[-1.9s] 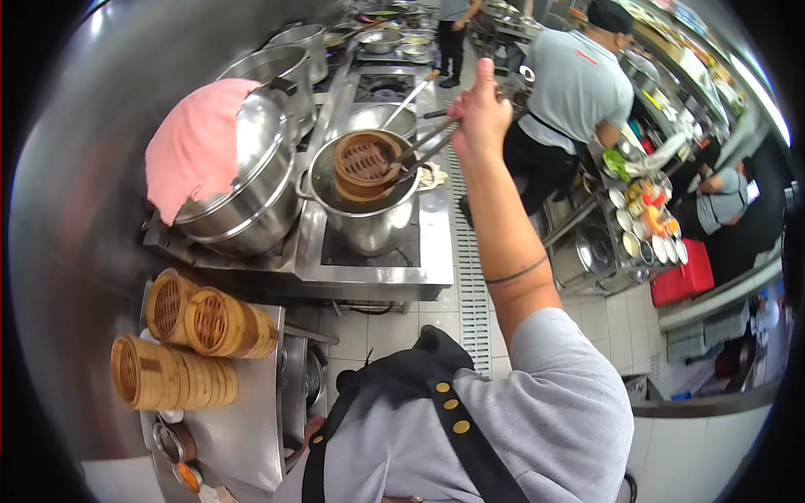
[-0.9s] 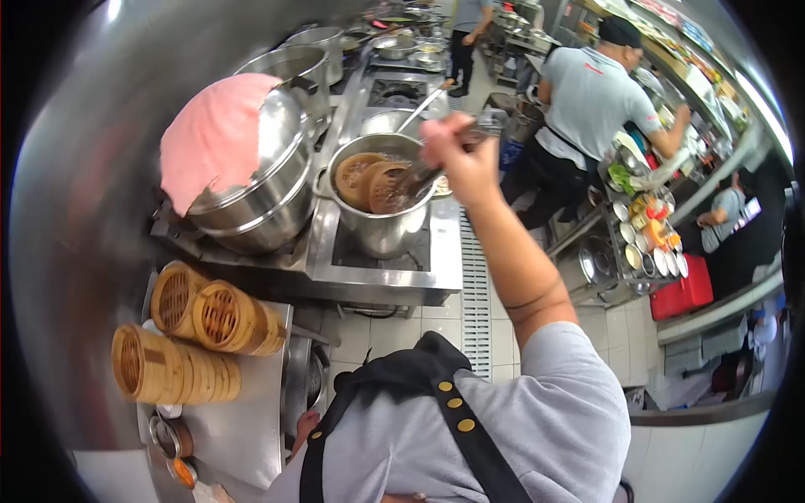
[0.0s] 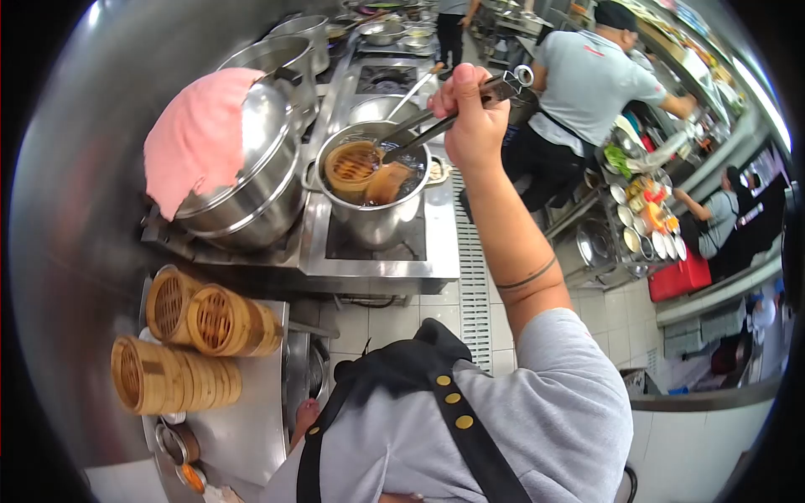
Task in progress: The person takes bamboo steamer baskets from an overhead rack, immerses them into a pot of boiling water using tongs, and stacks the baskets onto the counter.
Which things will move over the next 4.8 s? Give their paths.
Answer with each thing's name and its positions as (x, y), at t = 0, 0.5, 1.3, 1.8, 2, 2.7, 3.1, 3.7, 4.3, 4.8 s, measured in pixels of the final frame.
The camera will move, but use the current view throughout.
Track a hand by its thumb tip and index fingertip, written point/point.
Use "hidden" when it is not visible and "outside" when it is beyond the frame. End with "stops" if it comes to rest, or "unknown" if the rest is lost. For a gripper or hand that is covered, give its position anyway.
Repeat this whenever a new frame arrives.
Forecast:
metal tongs: (443, 117) (417, 148) (367, 113) (367, 114) (369, 110) (392, 107) (383, 112) (415, 102) (418, 85) (412, 95)
tan bamboo steamer basket: (353, 169) (353, 169) (366, 174) (361, 173) (364, 174) (356, 170) (355, 172) (358, 172) (380, 159) (375, 160)
left hand: (318, 402)/(319, 400) (316, 408)/(313, 404) (329, 385)/(330, 385) (328, 383)/(329, 384) (324, 391)/(325, 392) (321, 405)/(322, 406) (323, 409)/(324, 408) (332, 426)/(333, 422) (372, 425)/(371, 423) (391, 424)/(389, 422)
right hand: (463, 70)/(457, 95) (409, 111)/(416, 135) (336, 68)/(349, 92) (341, 64)/(350, 87) (356, 58)/(361, 83) (390, 69)/(396, 86) (395, 68)/(394, 90) (411, 50)/(415, 72) (390, 65)/(406, 79) (392, 64)/(406, 79)

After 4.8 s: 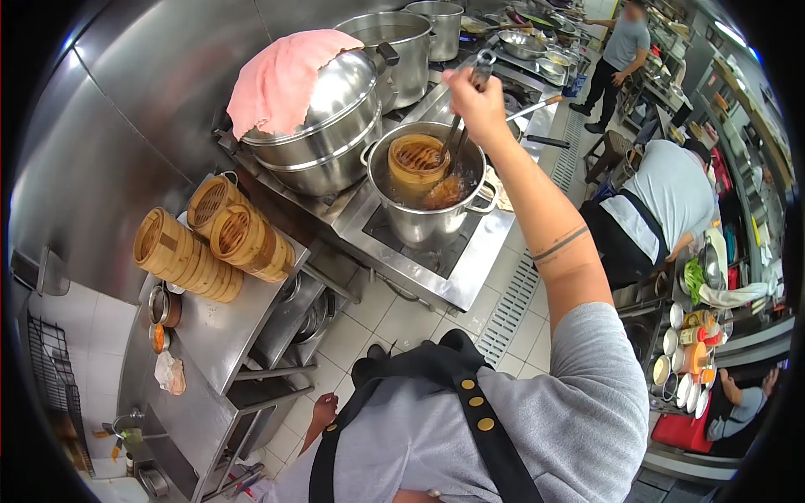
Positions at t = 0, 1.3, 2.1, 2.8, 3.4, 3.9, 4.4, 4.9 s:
metal tongs: (463, 111) (464, 119) (434, 171) (415, 172) (434, 165) (445, 149) (466, 169) (423, 209)
tan bamboo steamer basket: (419, 162) (417, 160) (411, 180) (415, 177) (413, 177) (418, 177) (411, 162) (416, 149)
left hand: (336, 398)/(337, 395) (339, 397)/(336, 394) (342, 391)/(339, 390) (345, 397)/(341, 395) (344, 396)/(341, 395) (339, 398)/(336, 397) (326, 403)/(324, 399) (305, 414)/(305, 412)
right hand: (450, 72)/(462, 92) (442, 93)/(466, 113) (401, 171)/(437, 168) (389, 117)/(407, 138) (429, 105)/(443, 130) (418, 118)/(441, 142) (502, 114)/(502, 143) (436, 172)/(453, 210)

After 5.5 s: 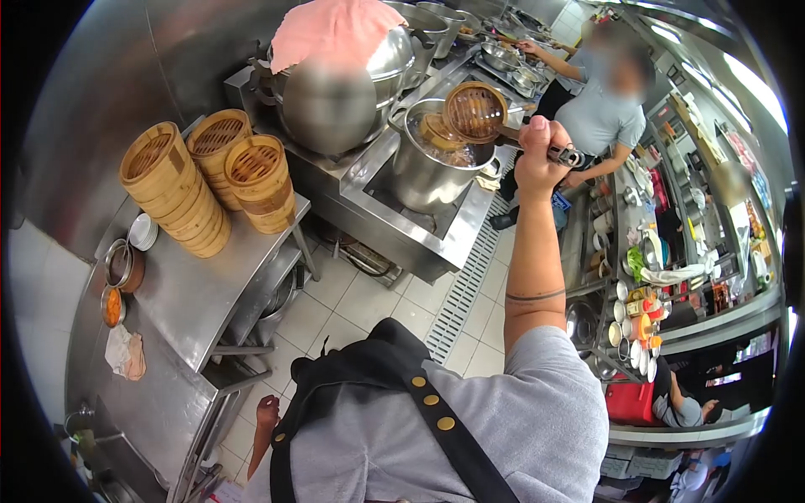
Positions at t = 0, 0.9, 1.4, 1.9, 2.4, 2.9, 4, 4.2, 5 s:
metal tongs: (528, 140) (281, 80) (250, 81) (498, 85) (510, 108) (513, 96) (547, 115) (533, 116) (503, 120)
tan bamboo steamer basket: (475, 113) (252, 147) stops
light bamboo steamer basket: (440, 131) (440, 131) (440, 131) (440, 131) (460, 131) (468, 122) (491, 115) (480, 119) (460, 131)
left hand: (276, 397)/(274, 394) (283, 395)/(279, 392) (306, 429)/(299, 423) (291, 408)/(289, 404) (320, 383)/(316, 381) (333, 396)/(329, 395) (337, 391)/(333, 386) (350, 379)/(342, 377) (340, 391)/(337, 389)
right hand: (538, 118)/(536, 145) outside/(287, 6) (214, 11)/(232, 35) (506, 39)/(502, 54) (513, 75)/(515, 89) (504, 77)/(510, 96) (535, 102)/(543, 117) (524, 100)/(528, 117) (494, 104)/(500, 120)

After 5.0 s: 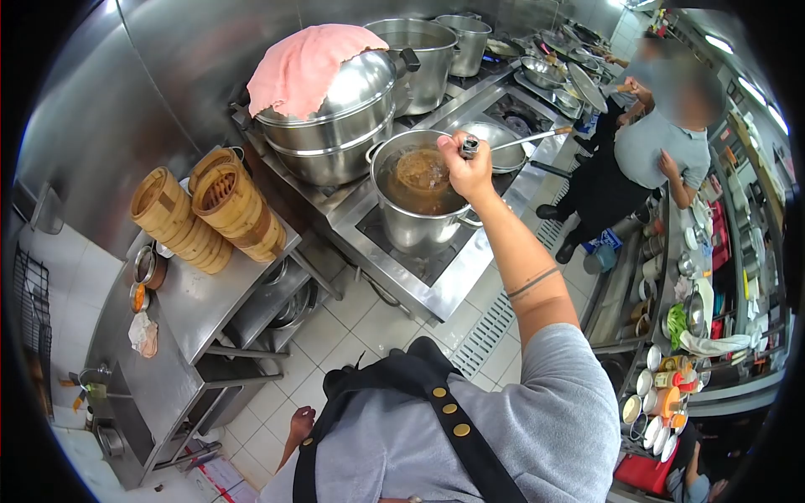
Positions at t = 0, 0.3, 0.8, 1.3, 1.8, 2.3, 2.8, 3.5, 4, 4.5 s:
metal tongs: (458, 158) (475, 155) (491, 165) (501, 180) (507, 178) (506, 169) (490, 170) (216, 290) (197, 273) (457, 154)
light bamboo steamer basket: (421, 172) (424, 166) (434, 146) (433, 151) (438, 132) (432, 140) (422, 145) (241, 291) (230, 274) (233, 273)
left hand: (310, 411)/(311, 408) (308, 410)/(308, 406) (306, 408)/(306, 405) (315, 411)/(312, 406) (314, 404)/(312, 403) (308, 403)/(306, 401) (311, 415)/(307, 408) (276, 420)/(276, 419) (276, 431)/(276, 428) (274, 394)/(275, 390)
right hand: (442, 139)/(455, 159) (465, 131)/(476, 155) (475, 145)/(492, 169) (498, 165)/(510, 191) (504, 164)/(517, 190) (516, 157)/(524, 184) (506, 156)/(514, 184) (206, 282)/(220, 290) (181, 271)/(197, 274) (477, 109)/(473, 133)

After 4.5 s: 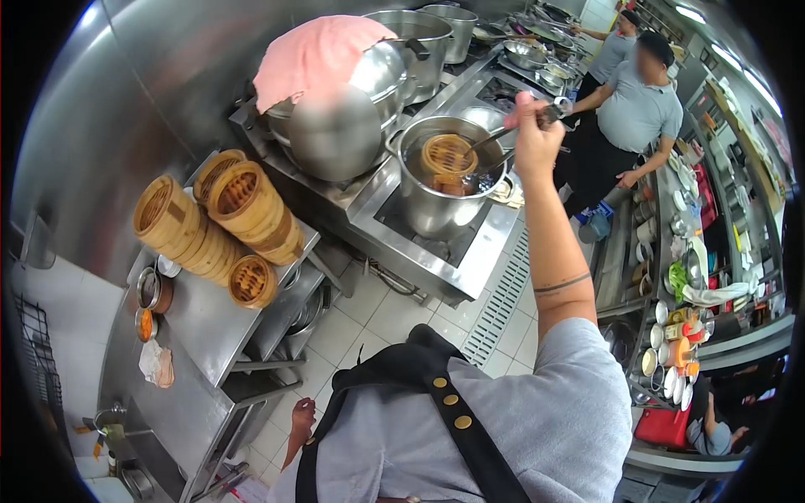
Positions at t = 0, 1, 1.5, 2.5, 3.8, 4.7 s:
metal tongs: (506, 136) (523, 134) (549, 141) (545, 133) (393, 195) (232, 249)
light bamboo steamer basket: (449, 157) (455, 149) (457, 111) (459, 138) (329, 217) (242, 275)
left hand: (311, 401)/(310, 398) (350, 417)/(348, 411) (345, 407)/(342, 404) (350, 406)/(346, 404) (316, 413)/(311, 413) (292, 421)/(290, 417)
right hand: (523, 96)/(519, 117) (515, 111)/(528, 134) (546, 137)/(556, 153) (549, 112)/(561, 138) (471, 148)/(477, 173) (214, 245)/(237, 252)

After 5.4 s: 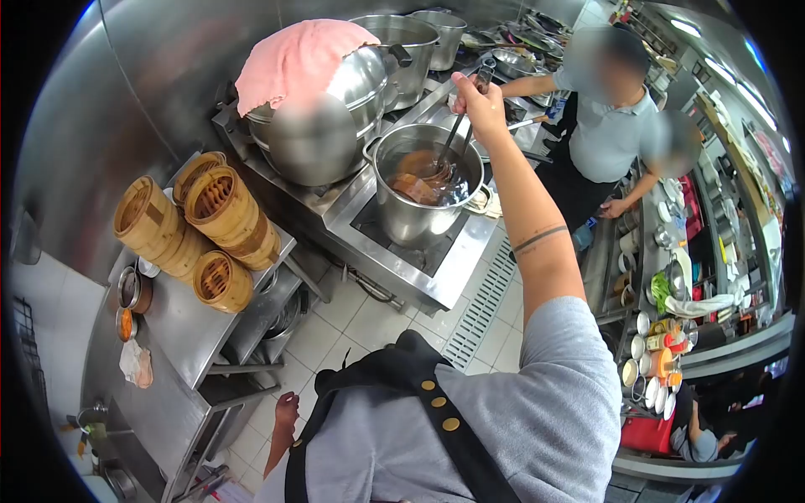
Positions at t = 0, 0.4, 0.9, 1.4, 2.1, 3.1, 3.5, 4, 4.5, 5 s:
metal tongs: (462, 119) (459, 138) (492, 124) (510, 140) (524, 163) (489, 171) (228, 321) (146, 266) (304, 218) (482, 147)
dark brown bamboo steamer basket: (421, 166) (421, 169) (429, 150) (436, 98) (442, 78) (417, 131) (235, 278) (205, 274) stops
dark brown bamboo steamer basket: (414, 189) (414, 189) (414, 189) (414, 189) (414, 189) (414, 189) (414, 189) (414, 189) (414, 177) (414, 166)
left hand: (296, 398)/(294, 394) (325, 420)/(322, 417) (321, 418)/(316, 415) (326, 417)/(320, 412) (323, 425)/(320, 416) (307, 422)/(304, 419) (291, 437)/(288, 434) (283, 440)/(283, 436) (251, 369)/(249, 357) (296, 382)/(299, 379)
right hand: (455, 77)/(466, 94) (448, 92)/(456, 106) (485, 88)/(496, 112) (507, 130)/(523, 149) (496, 179)/(529, 194) (494, 153)/(501, 177) (220, 301)/(240, 312) (124, 261)/(141, 268) (292, 173)/(304, 193) (506, 110)/(502, 123)

